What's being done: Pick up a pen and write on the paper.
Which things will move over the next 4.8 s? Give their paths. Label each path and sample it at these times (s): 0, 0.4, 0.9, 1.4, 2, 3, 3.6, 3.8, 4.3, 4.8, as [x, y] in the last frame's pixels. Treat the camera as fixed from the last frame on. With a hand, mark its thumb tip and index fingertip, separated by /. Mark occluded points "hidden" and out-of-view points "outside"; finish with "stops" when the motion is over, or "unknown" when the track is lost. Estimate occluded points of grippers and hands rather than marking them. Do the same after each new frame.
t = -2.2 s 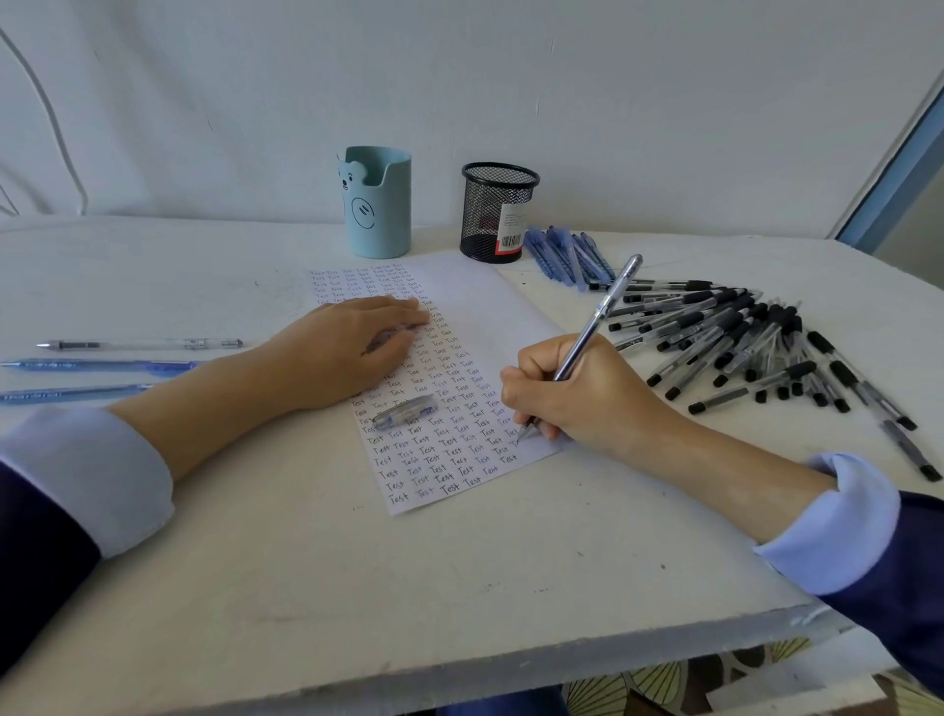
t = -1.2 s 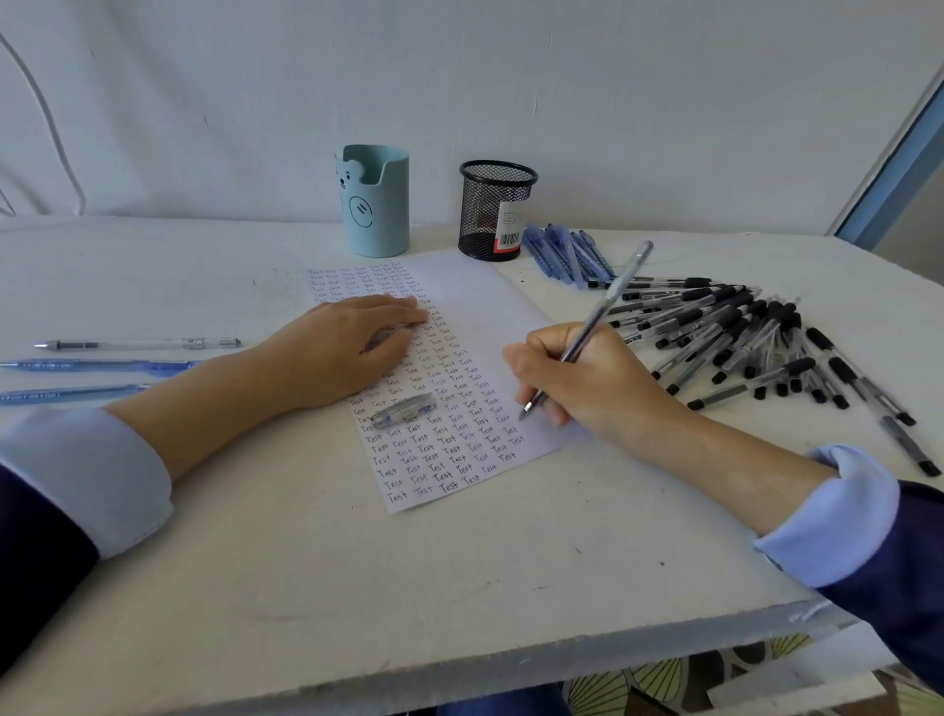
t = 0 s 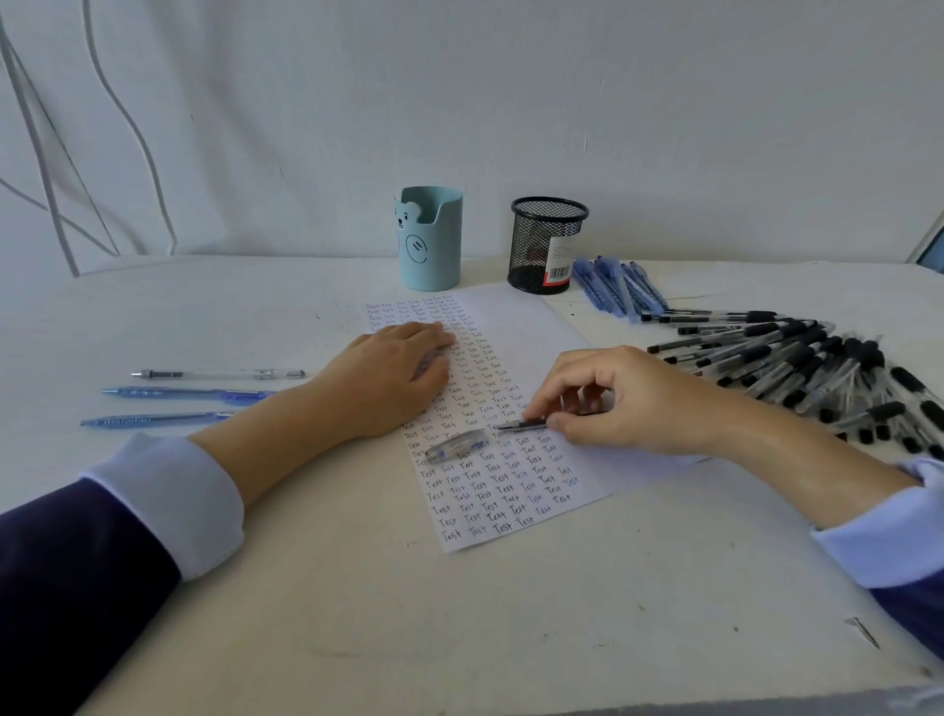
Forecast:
dark pen with silver top: [549, 421] [523, 430] [497, 388] [679, 269] [639, 260] hidden hidden hidden hidden hidden
clear pen cap: [456, 446] [456, 446] [461, 385] [676, 350] hidden hidden hidden hidden hidden hidden
clear silver pen: [218, 373] [218, 373] [218, 373] [218, 373] [218, 373] [218, 373] [218, 373] [218, 373] [218, 373] [196, 371]
left hand: [447, 356]/[456, 328] [448, 356]/[456, 328] [448, 355]/[456, 327] [453, 358]/[461, 331] [450, 357]/[464, 326] [453, 357]/[463, 327] [454, 357]/[464, 327] [452, 357]/[466, 328] [385, 348]/[388, 341] [310, 374]/[307, 365]
right hand: [545, 422]/[524, 421] [520, 430]/[474, 412] [514, 392]/[497, 388] [678, 175]/[689, 252] [634, 266]/[638, 270] [617, 271]/[629, 276] [616, 267]/[632, 270] [606, 262]/[625, 273] [525, 328]/[551, 346] [532, 339]/[558, 362]

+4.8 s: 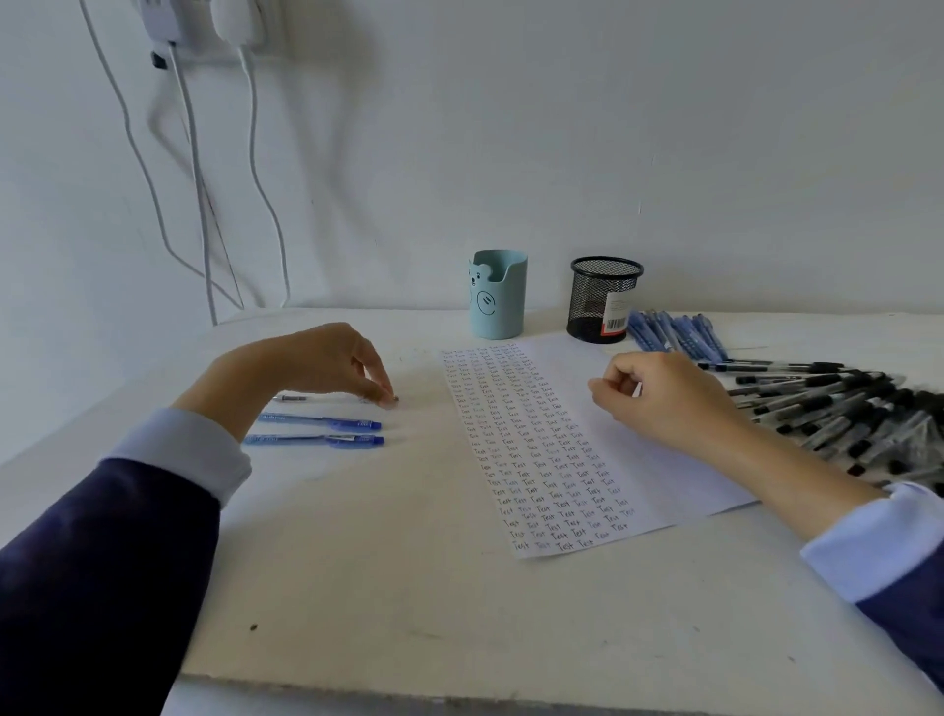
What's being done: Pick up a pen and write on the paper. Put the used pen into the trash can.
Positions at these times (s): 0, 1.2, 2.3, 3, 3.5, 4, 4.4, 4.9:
clear silver pen: [325, 399] [671, 373] [696, 432] [698, 434] [700, 431] [743, 435] outside outside
left hand: [400, 407]/[396, 400] [546, 425]/[552, 400] [548, 431]/[557, 410] [549, 434]/[557, 411] [543, 434]/[558, 410] [558, 442]/[563, 422] [746, 536]/[769, 521] outside
right hand: [591, 383]/[615, 404] [602, 342]/[616, 355] [605, 472]/[662, 480] [608, 475]/[672, 478] [608, 473]/[664, 476] [628, 442]/[684, 458] [848, 484]/[913, 573] outside

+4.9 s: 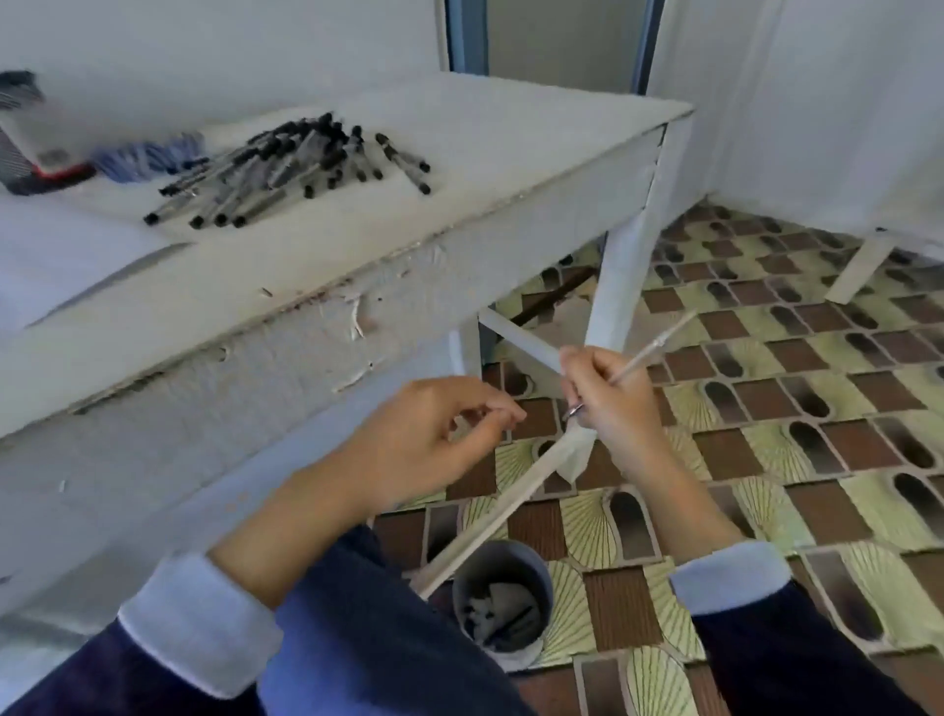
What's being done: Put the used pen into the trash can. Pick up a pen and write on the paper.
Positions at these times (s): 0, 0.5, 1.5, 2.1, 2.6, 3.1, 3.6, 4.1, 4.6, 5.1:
clear silver pen: [631, 365] [577, 567] hidden hidden hidden hidden hidden hidden hidden hidden
left hand: [507, 410]/[525, 416] [536, 496]/[539, 505] [527, 486]/[534, 494] [321, 210]/[368, 205] outside outside outside outside outside outside
right hand: [562, 353]/[573, 397] [541, 554]/[550, 577] [519, 557]/[513, 555] [389, 327]/[363, 327] outside outside outside outside outside outside

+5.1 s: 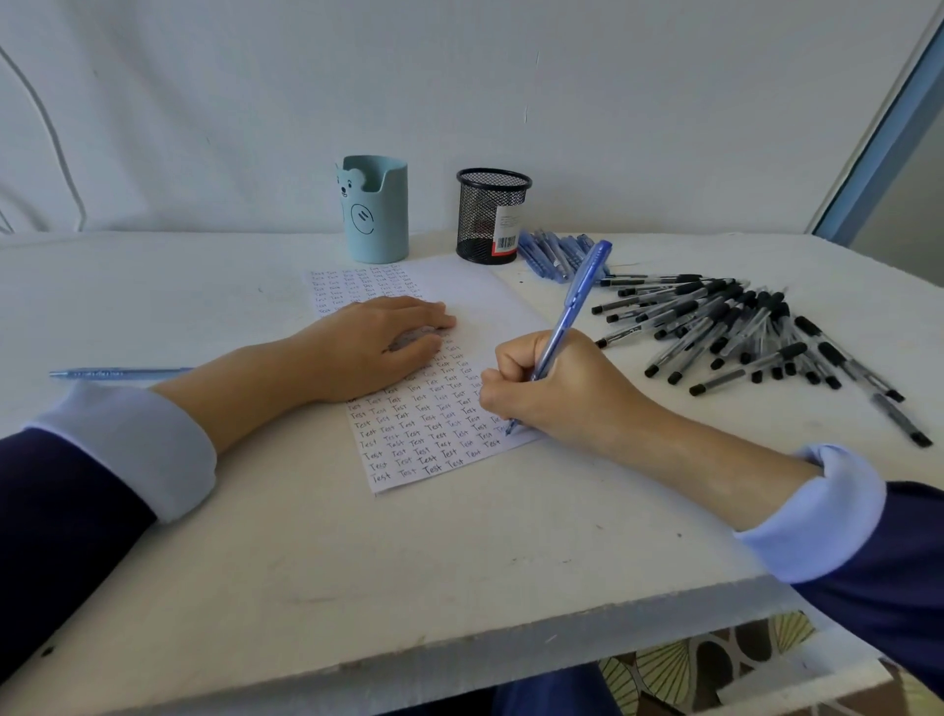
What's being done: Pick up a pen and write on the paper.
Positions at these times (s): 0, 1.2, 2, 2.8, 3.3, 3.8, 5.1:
blue click pen: [561, 334] [565, 334] [567, 332] [532, 300] [579, 214] hidden hidden
blue click pen: [127, 373] [127, 373] [127, 373] [127, 373] [127, 373] [127, 373] [499, 231]
sheet of paper with writing: [450, 366] [450, 366] [450, 366] [450, 366] [450, 366] [450, 366] [474, 368]
left hand: [439, 340]/[456, 320] [438, 341]/[459, 320] [436, 340]/[457, 320] [436, 335]/[457, 322] [433, 333]/[456, 320] [437, 332]/[455, 321] [346, 276]/[349, 264]
right hand: [481, 385]/[538, 392] [492, 389]/[541, 397] [494, 385]/[546, 397] [507, 269]/[489, 283] [556, 201]/[564, 220] [562, 212]/[577, 224] [535, 153]/[485, 180]

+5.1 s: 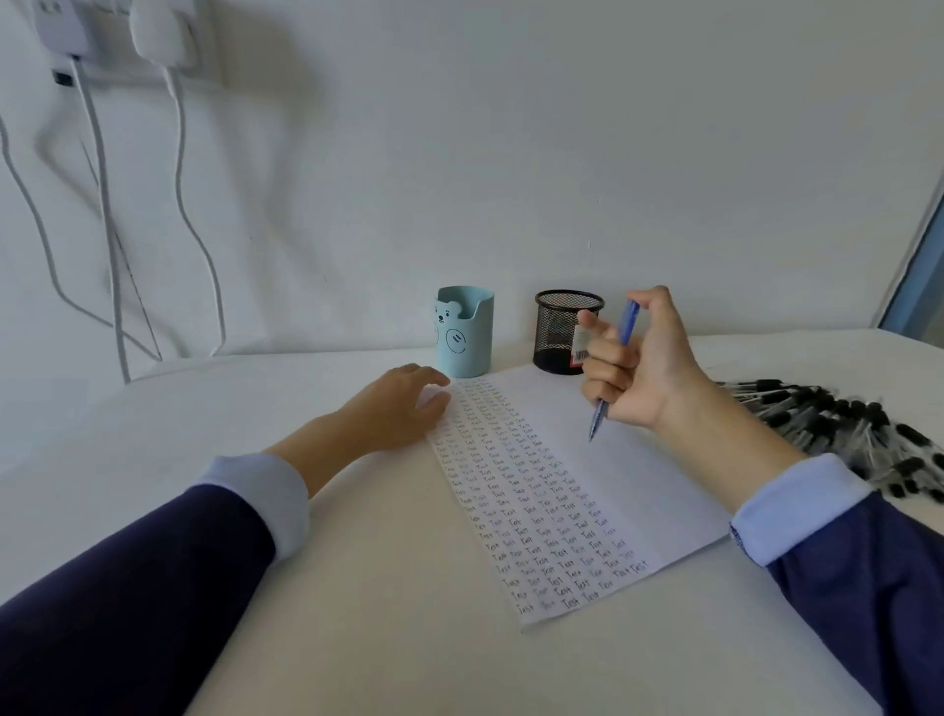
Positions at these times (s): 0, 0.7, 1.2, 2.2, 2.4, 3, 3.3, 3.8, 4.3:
blue click pen: [614, 369] [569, 286] [531, 349] [526, 347] [524, 347] [528, 344] [528, 344] [538, 338] [553, 341]
sheet of paper with writing: [568, 480] [603, 512] [590, 541] stops
left hand: [447, 394]/[444, 381] [467, 418]/[461, 399] [460, 384]/[449, 382] [470, 391]/[460, 380] stops
right hand: [625, 292]/[585, 317] [533, 278]/[517, 303] [474, 362]/[494, 383] [488, 368]/[505, 384] [488, 372]/[503, 383] [492, 369]/[507, 382] [494, 369]/[509, 381] [501, 342]/[506, 369] [538, 305]/[524, 335]

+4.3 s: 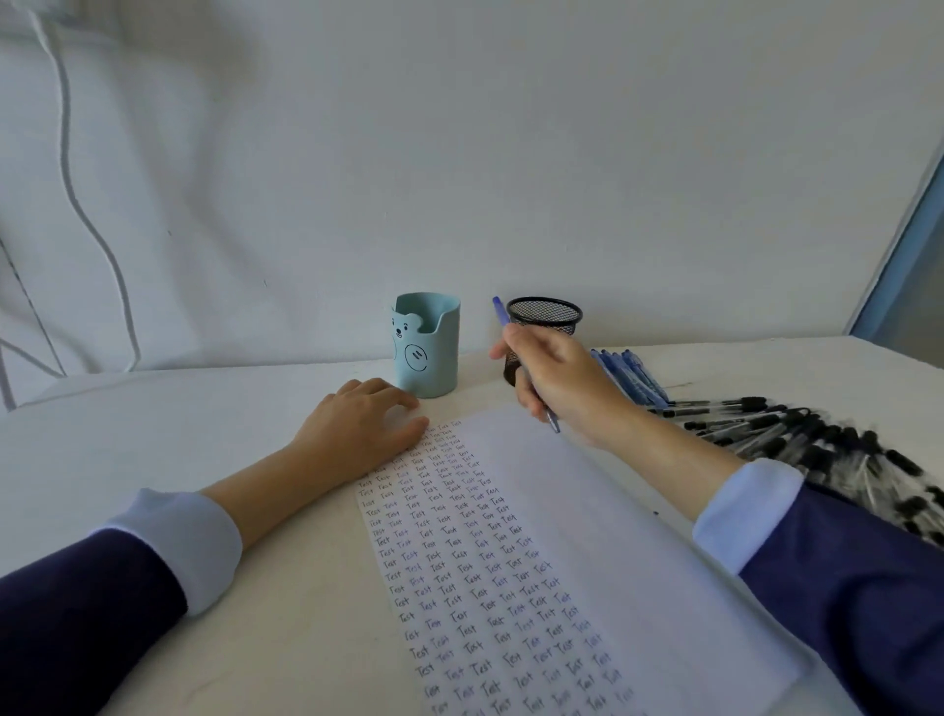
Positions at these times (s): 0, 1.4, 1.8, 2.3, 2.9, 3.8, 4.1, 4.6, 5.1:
black and clear pen: hidden [698, 444] [654, 371] [586, 339] [590, 380] [571, 385] [573, 383] [578, 383] [586, 378]
left hand: [428, 420]/[420, 405] [451, 429]/[453, 417] [464, 434]/[468, 420] [467, 427]/[490, 419] [481, 433]/[490, 423] stops
right hand: [509, 321]/[493, 354] [699, 432]/[679, 440] [629, 333]/[603, 357] [559, 290]/[513, 319] [523, 391]/[541, 418] [523, 417]/[543, 434] [525, 417]/[544, 436] [529, 414]/[548, 433] [533, 399]/[542, 426]

